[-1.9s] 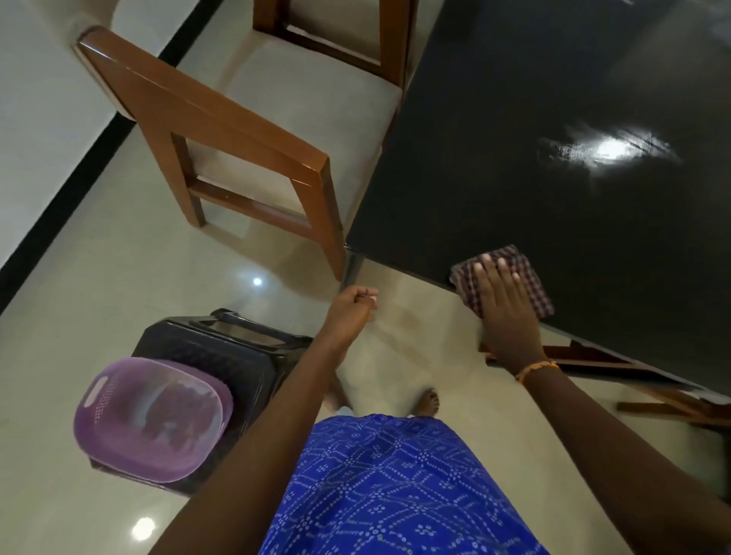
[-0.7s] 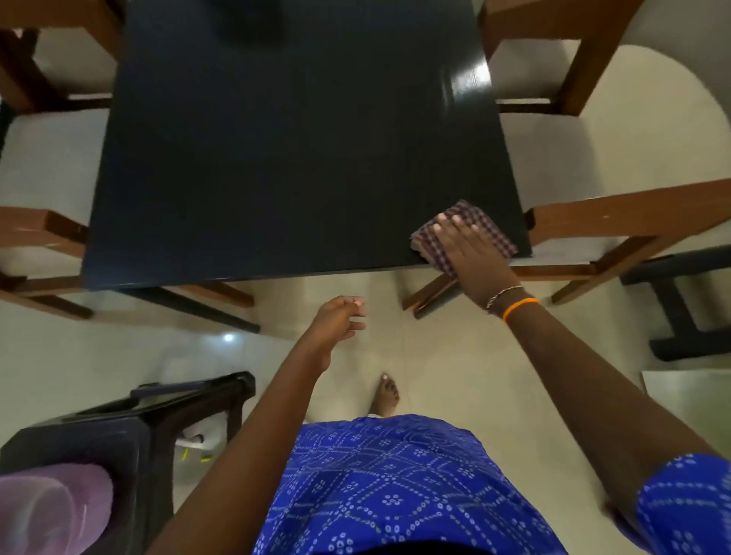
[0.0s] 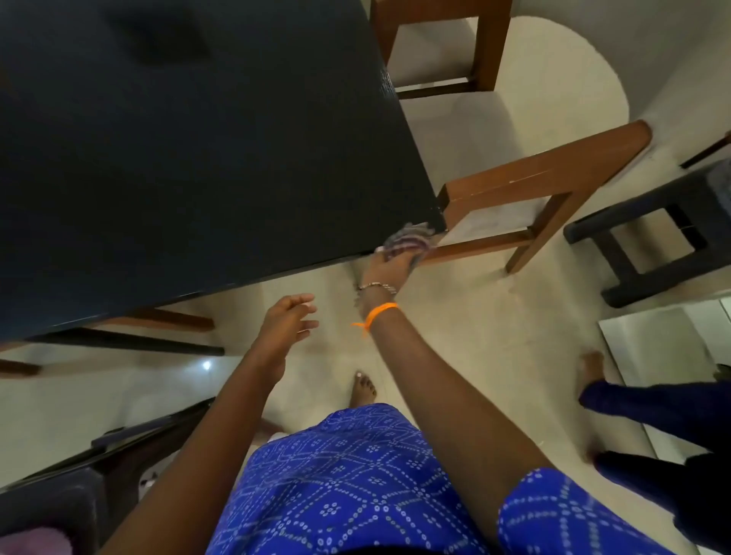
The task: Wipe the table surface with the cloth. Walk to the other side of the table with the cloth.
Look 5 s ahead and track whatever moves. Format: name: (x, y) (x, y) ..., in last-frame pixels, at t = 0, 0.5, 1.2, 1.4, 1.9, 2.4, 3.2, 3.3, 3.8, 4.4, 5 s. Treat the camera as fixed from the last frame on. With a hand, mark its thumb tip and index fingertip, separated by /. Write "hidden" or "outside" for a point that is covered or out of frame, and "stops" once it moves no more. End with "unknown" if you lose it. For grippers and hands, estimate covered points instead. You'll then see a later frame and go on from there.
maroon checkered cloth: (411, 243) (325, 273) (511, 235) (409, 213) (423, 252) (188, 308) outside outside outside outside outside
left hand: (308, 304)/(315, 296) (281, 325)/(298, 316) (313, 321)/(327, 320) (314, 316)/(327, 316) (242, 321)/(248, 314) (85, 360)/(101, 348) outside outside outside outside outside
right hand: (381, 249)/(411, 244) (336, 305)/(331, 264) (512, 245)/(513, 228) (427, 234)/(419, 194) (411, 265)/(414, 255) (184, 325)/(172, 322) outside outside outside outside outside

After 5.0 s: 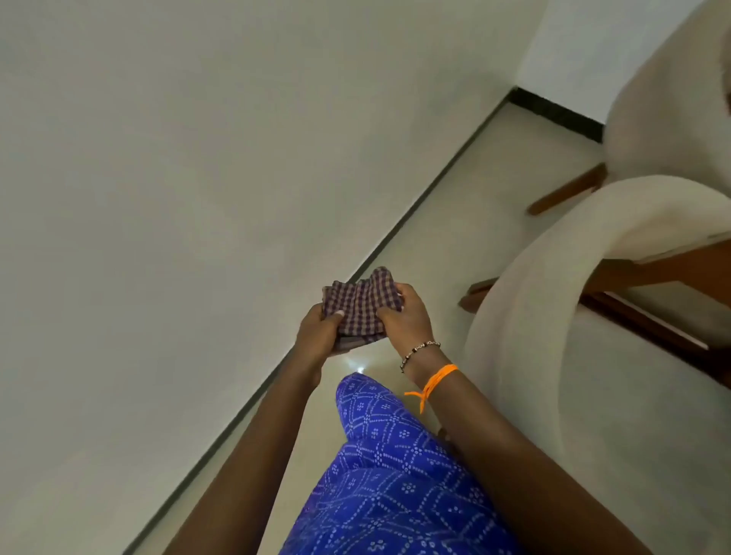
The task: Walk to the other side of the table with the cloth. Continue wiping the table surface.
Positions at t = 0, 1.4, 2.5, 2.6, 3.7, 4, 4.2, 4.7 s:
maroon checkered cloth: (360, 308) outside outside outside outside outside outside outside
left hand: (339, 311)/(344, 304) outside outside outside outside outside outside outside
right hand: (382, 311)/(381, 291) outside outside outside outside outside outside outside

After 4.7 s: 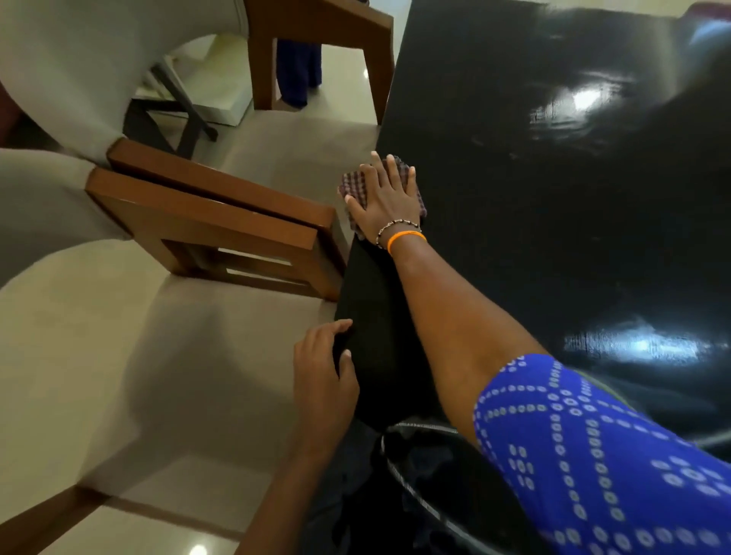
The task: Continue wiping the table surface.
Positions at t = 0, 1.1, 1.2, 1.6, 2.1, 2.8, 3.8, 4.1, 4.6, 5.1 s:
maroon checkered cloth: (380, 195) outside outside (560, 251) (713, 284) outside (350, 344) (505, 354) (587, 385) (332, 405)
left hand: (344, 352)/(348, 322) (565, 404)/(543, 319) (564, 404)/(544, 319) (559, 407)/(539, 322) (646, 462)/(640, 383) (662, 501)/(656, 416) (387, 504)/(321, 437) (405, 515)/(331, 439) (400, 513)/(328, 439) outside/(267, 479)
right hand: (350, 197)/(363, 167) outside outside (523, 262)/(555, 220) (693, 288)/(720, 248) outside (315, 377)/(318, 321) (480, 372)/(499, 319) (540, 383)/(577, 342) (291, 442)/(292, 384)

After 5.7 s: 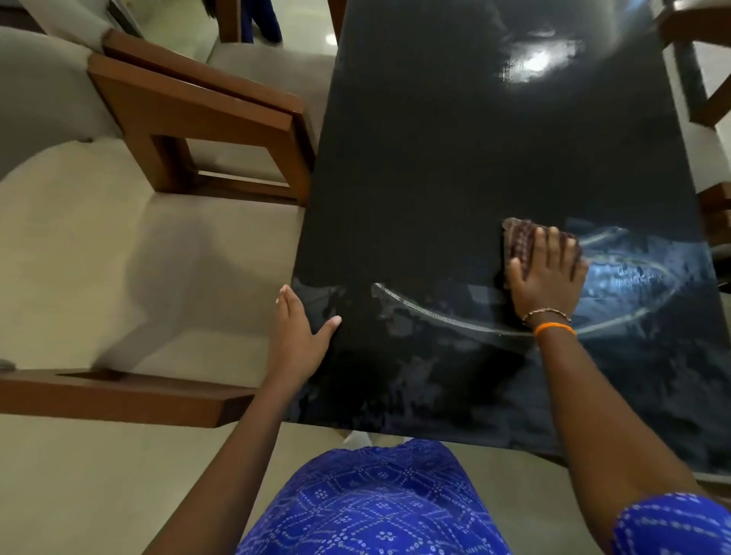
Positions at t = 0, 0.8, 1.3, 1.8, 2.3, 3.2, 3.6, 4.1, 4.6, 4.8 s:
maroon checkered cloth: (540, 254) (312, 286) (544, 317) (323, 332) (446, 352) (311, 391) (508, 414) (596, 424) (495, 346) (628, 349)
left hand: (338, 314)/(283, 284) (281, 347)/(275, 316) (297, 363)/(279, 324) (263, 418)/(274, 372) (274, 439)/(269, 398) (285, 467)/(293, 433) (383, 482)/(396, 463) (401, 434)/(416, 410) (423, 368)/(437, 345) (442, 349)/(459, 325)
right hand: (515, 261)/(539, 234) (288, 321)/(281, 277) (511, 322)/(537, 288) (288, 359)/(297, 311) (423, 373)/(435, 326) (293, 437)/(279, 391) (498, 452)/(491, 402) (552, 408)/(591, 386) (471, 372)/(474, 331) (603, 356)/(619, 322)

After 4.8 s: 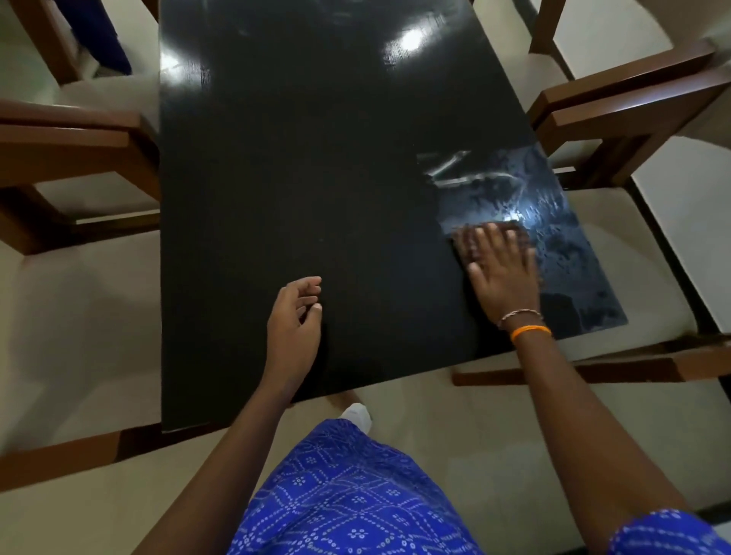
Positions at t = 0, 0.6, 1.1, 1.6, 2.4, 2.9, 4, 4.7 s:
maroon checkered cloth: (493, 253) (313, 243) (497, 197) (405, 180) (532, 143) (344, 146) (429, 44) (496, 71)
left hand: (317, 305)/(321, 277) (271, 274)/(273, 249) (330, 236)/(339, 216) (319, 218)/(325, 197) (414, 198)/(420, 175) (367, 205)/(366, 183) (442, 117)/(451, 102) (481, 135)/(489, 115)
right hand: (474, 266)/(482, 233) (280, 276)/(280, 232) (471, 204)/(484, 172) (371, 187)/(386, 152) (501, 142)/(524, 115) (334, 174)/(315, 143) (411, 56)/(407, 25) (487, 80)/(496, 51)

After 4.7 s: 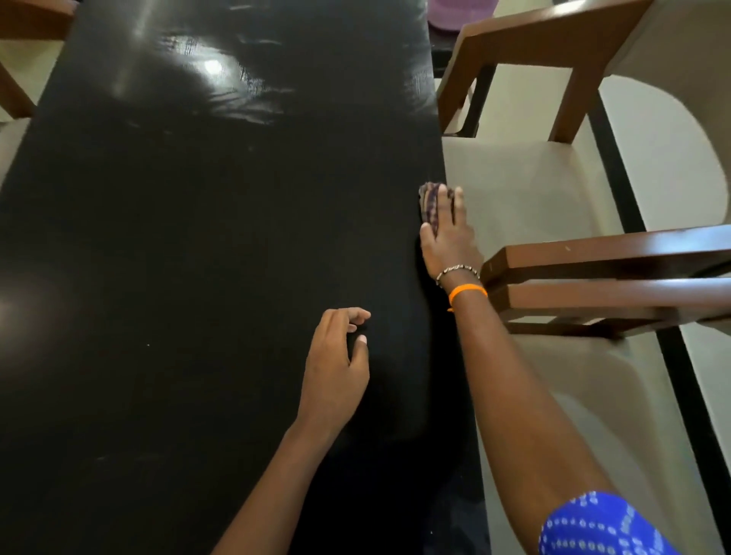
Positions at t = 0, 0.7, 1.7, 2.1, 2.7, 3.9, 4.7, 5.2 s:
maroon checkered cloth: (439, 213) (467, 481) outside outside outside (200, 508) outside outside
left hand: (363, 337)/(374, 316) (354, 506)/(369, 479) outside outside outside outside outside outside
right hand: (423, 224)/(444, 186) (449, 497)/(480, 451) outside outside outside (163, 505)/(190, 455) outside outside

